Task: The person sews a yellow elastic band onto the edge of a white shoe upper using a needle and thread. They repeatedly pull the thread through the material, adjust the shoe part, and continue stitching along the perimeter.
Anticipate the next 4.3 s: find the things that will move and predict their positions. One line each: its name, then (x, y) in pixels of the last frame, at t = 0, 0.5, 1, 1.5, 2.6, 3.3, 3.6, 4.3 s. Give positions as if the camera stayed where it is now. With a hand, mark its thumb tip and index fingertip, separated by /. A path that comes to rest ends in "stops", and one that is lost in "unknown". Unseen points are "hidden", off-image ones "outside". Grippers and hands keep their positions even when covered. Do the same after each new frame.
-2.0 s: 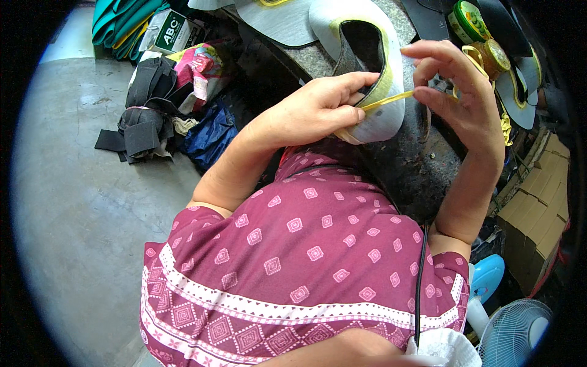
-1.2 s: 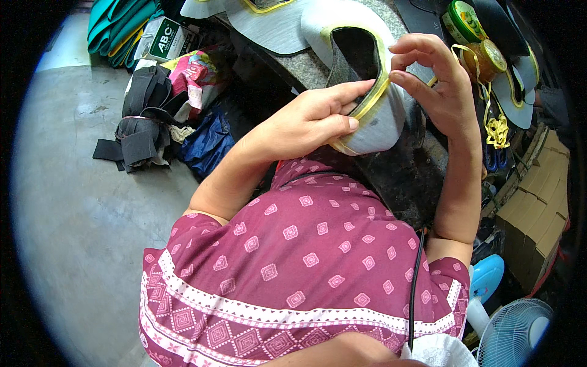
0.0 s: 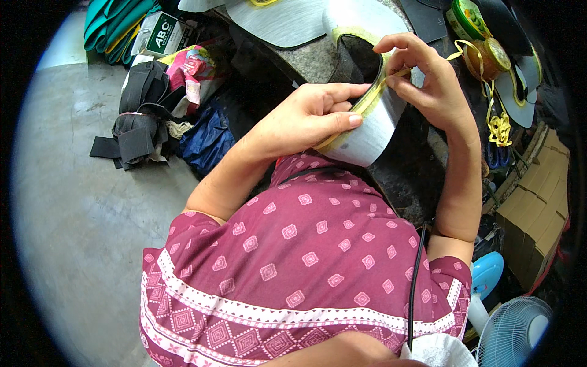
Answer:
grey-white shoe upper: (374, 96) (365, 97) (376, 54) (367, 57) (363, 45) (365, 64) (370, 61) (374, 71)
left hand: (362, 121)/(371, 92) (381, 88)/(375, 83) (360, 64)/(367, 41) (369, 76)/(373, 69) (363, 58)/(368, 44) (375, 79)/(371, 65) (368, 67)/(372, 62) (368, 77)/(365, 68)
right hand: (393, 79)/(378, 49) (387, 76)/(382, 44) (409, 61)/(409, 33) (409, 60)/(412, 31) (401, 69)/(406, 48) (400, 62)/(408, 32) (399, 78)/(402, 49) (396, 63)/(401, 36)

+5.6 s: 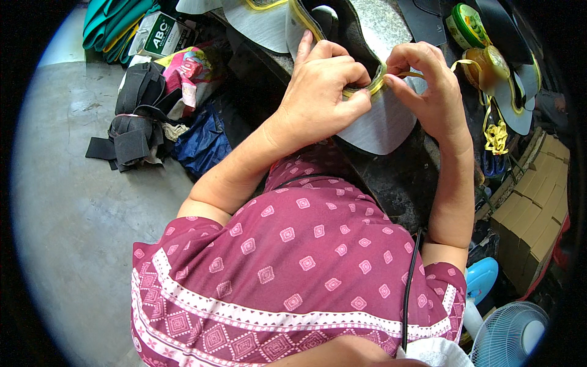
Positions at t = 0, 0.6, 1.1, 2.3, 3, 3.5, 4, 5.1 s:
grey-white shoe upper: (371, 92) (392, 85) (383, 83) (369, 116) (377, 114) (365, 111) (376, 114) (379, 120)
tangled yellow band: (495, 138) (440, 79) (506, 134) (499, 139) (499, 138) (494, 137) stops
left hand: (366, 96)/(360, 86) (377, 90)/(379, 79) (359, 91)/(367, 82) (378, 105)/(377, 90) (393, 102)/(392, 91) (362, 104)/(362, 90) (377, 105)/(377, 98) (385, 106)/(378, 107)
right hand: (387, 79)/(390, 57) (465, 71)/(472, 47) (455, 105)/(456, 58) (402, 108)/(394, 71) (405, 108)/(409, 72) (395, 95)/(391, 59) (403, 87)/(416, 50) (398, 86)/(410, 57)

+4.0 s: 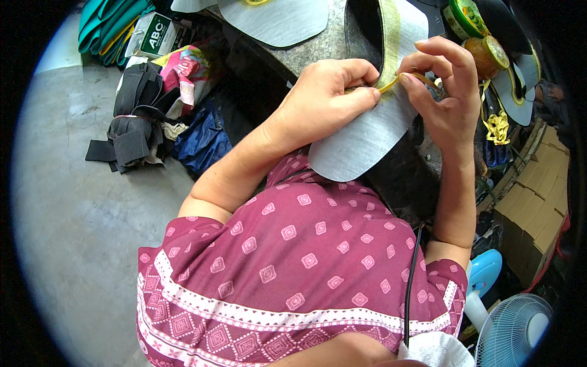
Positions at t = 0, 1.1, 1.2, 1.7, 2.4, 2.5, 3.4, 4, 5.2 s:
grey-white shoe upper: (376, 106) (379, 111) (379, 108) (381, 102) (389, 101) (389, 100) (392, 100) (388, 98) (382, 111)
left hand: (376, 96)/(376, 90) (385, 97)/(377, 98) (383, 99)/(372, 88) (390, 92)/(388, 81) (397, 91)/(389, 84) (396, 89)/(389, 83) (403, 92)/(392, 87) (402, 83)/(393, 82) (402, 101)/(401, 90)
right hand: (403, 77)/(414, 40) (398, 77)/(408, 47) (402, 83)/(410, 51) (415, 72)/(422, 30) (416, 62)/(437, 37) (416, 65)/(437, 39) (417, 83)/(428, 51) (409, 69)/(426, 47) (419, 69)/(434, 48)

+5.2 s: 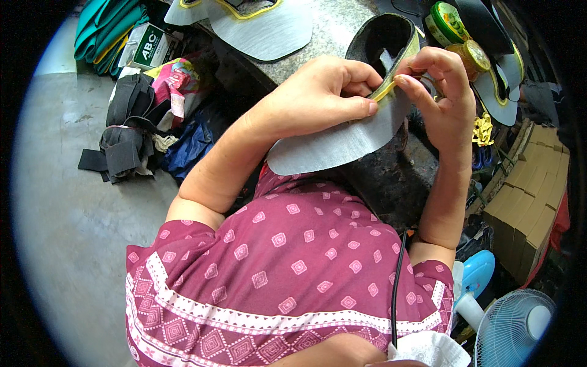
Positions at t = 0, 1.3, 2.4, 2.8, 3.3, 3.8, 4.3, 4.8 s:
grey-white shoe upper: (362, 119) (365, 119) (357, 124) (357, 124) (360, 129) (346, 124) (344, 126) (352, 127)
tangled yellow band: (482, 129) (402, 90) (488, 124) (490, 127) (484, 127) (479, 126) (397, 87) (484, 124)
left hand: (381, 108)/(381, 98) (378, 110)/(388, 81) (374, 100)/(378, 76) (377, 106)/(386, 82) (384, 110)/(392, 82) (376, 82)/(366, 77) (367, 92)/(372, 66) (375, 102)/(385, 71)
right hand: (397, 77)/(411, 55) (417, 83)/(438, 56) (398, 93)/(412, 56) (409, 81)/(434, 59) (403, 74)/(425, 60) (386, 85)/(408, 48) (415, 88)/(414, 63) (413, 75)/(412, 47)

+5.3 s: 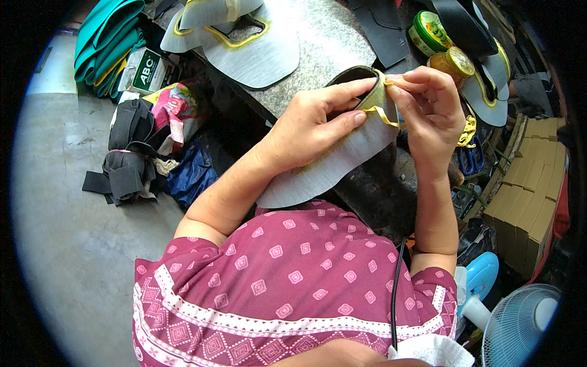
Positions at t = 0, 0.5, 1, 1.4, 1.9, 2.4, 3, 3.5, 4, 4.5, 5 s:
grey-white shoe upper: (341, 149) (338, 150) (329, 145) (327, 148) (330, 149) (334, 152) (334, 152) (338, 154) (338, 152) (326, 125) (313, 120)
tangled yellow band: (468, 130) (467, 131) (459, 130) (458, 130) (464, 129) (464, 130) (463, 130) (463, 131) (460, 129) (421, 103) (421, 103)
blue-handled scissors: (470, 153) (470, 153) (470, 153) (470, 153) (470, 153) (470, 153) (470, 153) (470, 153) (470, 153) (470, 153) (472, 131)
left hand: (361, 120)/(368, 83) (364, 117)/(371, 80) (356, 105)/(359, 76) (355, 104)/(355, 73) (358, 112)/(360, 81) (362, 115)/(363, 87) (363, 115)/(366, 85) (367, 118)/(373, 88) (371, 111)/(366, 94) (333, 83)/(334, 80) (330, 74)/(332, 70)
right hand: (391, 88)/(409, 72) (397, 85)/(420, 71) (375, 99)/(370, 69) (373, 96)/(386, 54) (381, 104)/(378, 66) (387, 91)/(398, 49) (382, 116)/(371, 73) (385, 93)/(393, 65) (379, 92)/(389, 55) (473, 144)/(479, 124) (466, 157)/(478, 136)

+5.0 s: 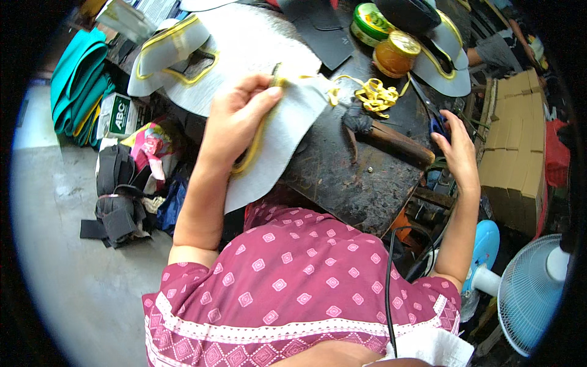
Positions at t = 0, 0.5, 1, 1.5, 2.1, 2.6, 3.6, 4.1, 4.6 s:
grey-white shoe upper: (271, 138) (283, 139) (284, 154) (262, 149) (205, 60) (194, 61) stops
tangled yellow band: (376, 95) (376, 95) (376, 95) (376, 95) (376, 95) (376, 95) (383, 139) (418, 158) (434, 157)
blue-handled scissors: (429, 110) (423, 157) (336, 147) (394, 131) (435, 136) (429, 121) (439, 116) stops
amber glue jar: (396, 53) (396, 53) (396, 53) (396, 53) (396, 53) (396, 53) (396, 53) (408, 52) hidden
left hand: (277, 91)/(280, 86) (298, 91)/(302, 92) (311, 108)/(317, 109) (272, 104)/(282, 101) (193, 29)/(166, 17) (321, 71)/(325, 52) (369, 269)/(399, 262) (410, 65)/(434, 46) (374, 33)/(390, 19)
right hand: (436, 135)/(445, 111) (446, 187)/(461, 127) (378, 170)/(381, 108) (413, 158)/(436, 98) (451, 157)/(462, 112) (443, 146)/(447, 104) (393, 111)/(418, 72) (423, 157)/(451, 117) (443, 146)/(458, 116)

